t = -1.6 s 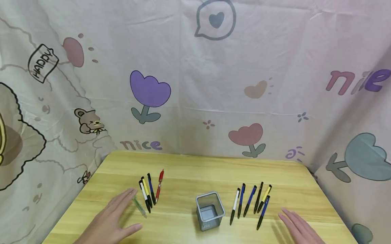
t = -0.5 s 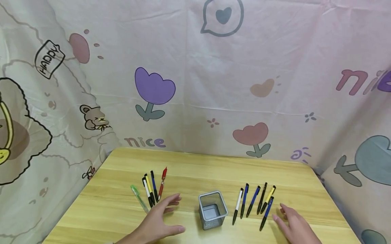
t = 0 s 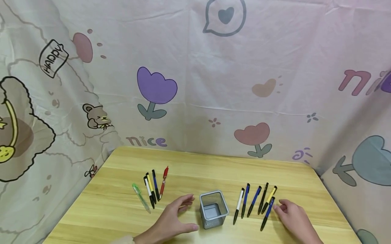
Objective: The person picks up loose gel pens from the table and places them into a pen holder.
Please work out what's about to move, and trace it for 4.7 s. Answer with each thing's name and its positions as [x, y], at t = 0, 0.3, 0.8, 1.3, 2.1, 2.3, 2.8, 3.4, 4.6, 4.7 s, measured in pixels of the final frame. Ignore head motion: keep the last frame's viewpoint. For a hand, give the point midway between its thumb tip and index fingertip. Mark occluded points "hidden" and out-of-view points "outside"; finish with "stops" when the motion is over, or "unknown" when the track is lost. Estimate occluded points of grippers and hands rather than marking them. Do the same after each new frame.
blue pen with black grip: [268, 213] [268, 213] [268, 213] [272, 216] [279, 214] [277, 208] [263, 196] [237, 187] [220, 200] [220, 202]
left hand: [191, 212] [197, 211] [204, 212] [205, 213] [205, 215] [204, 215] [202, 215] stops
right hand: [275, 205] [274, 203] [273, 208] [272, 208] [273, 201] [273, 193] [262, 183] [240, 174] [221, 190] [220, 191]

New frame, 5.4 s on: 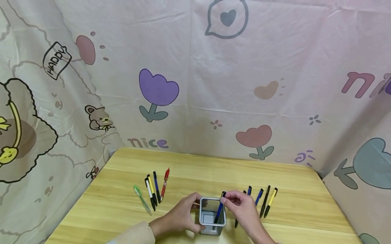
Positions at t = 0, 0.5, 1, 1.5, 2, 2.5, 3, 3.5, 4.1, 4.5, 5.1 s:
yellow pen with black grip: [271, 202] [271, 202] [271, 202] [271, 202] [271, 202] [271, 202] [271, 204] [277, 206] [276, 206] [270, 204] [256, 200]
right hand: [218, 201] [218, 203] [219, 201] [236, 195] [256, 190] [269, 190] [274, 196] [276, 199] [273, 194] [267, 187] [254, 182]

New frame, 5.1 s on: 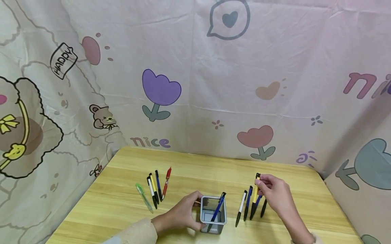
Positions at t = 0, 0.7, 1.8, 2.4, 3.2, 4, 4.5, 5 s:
yellow pen with black grip: [255, 196] [244, 192] [228, 203] [220, 211] [216, 213] stops
right hand: [255, 182] [246, 180] [231, 192] [224, 203] [221, 206] [227, 196] [240, 188] [253, 185]

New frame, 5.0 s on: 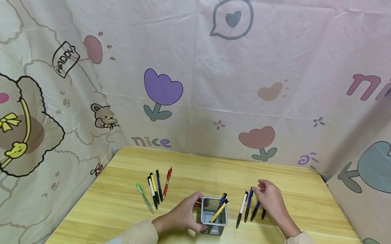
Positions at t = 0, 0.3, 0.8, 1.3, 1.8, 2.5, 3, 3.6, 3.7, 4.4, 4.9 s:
black pen: [264, 213] [264, 213] [268, 206] [270, 203] [278, 210] [266, 203] [254, 198] [240, 197] [238, 198] [224, 212] [219, 217]
right hand: [254, 187] [261, 186] [271, 189] [276, 198] [275, 200] [262, 184] [255, 182] [247, 183] [244, 184] [229, 202] [222, 210]

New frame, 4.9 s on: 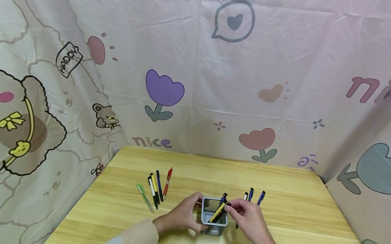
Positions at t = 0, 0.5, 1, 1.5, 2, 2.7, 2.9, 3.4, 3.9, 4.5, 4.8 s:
blue pen with black grip: [261, 199] [261, 199] [261, 199] [261, 199] [261, 199] [260, 207] [262, 207] [267, 212] [268, 212] [263, 213] [259, 215]
right hand: [222, 210] [222, 209] [229, 200] [240, 194] [250, 191] [258, 200] [258, 202] [262, 203] [263, 198] [258, 194] [253, 195]

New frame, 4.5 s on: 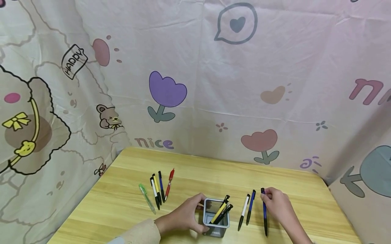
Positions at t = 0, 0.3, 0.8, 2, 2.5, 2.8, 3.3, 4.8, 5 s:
blue pen with black grip: [265, 212] [259, 212] [251, 210] [236, 207] [229, 214] [226, 217] [223, 219] stops
right hand: [260, 196] [256, 197] [251, 198] [238, 197] [232, 208] [229, 211] [226, 216] [241, 193] [245, 191]

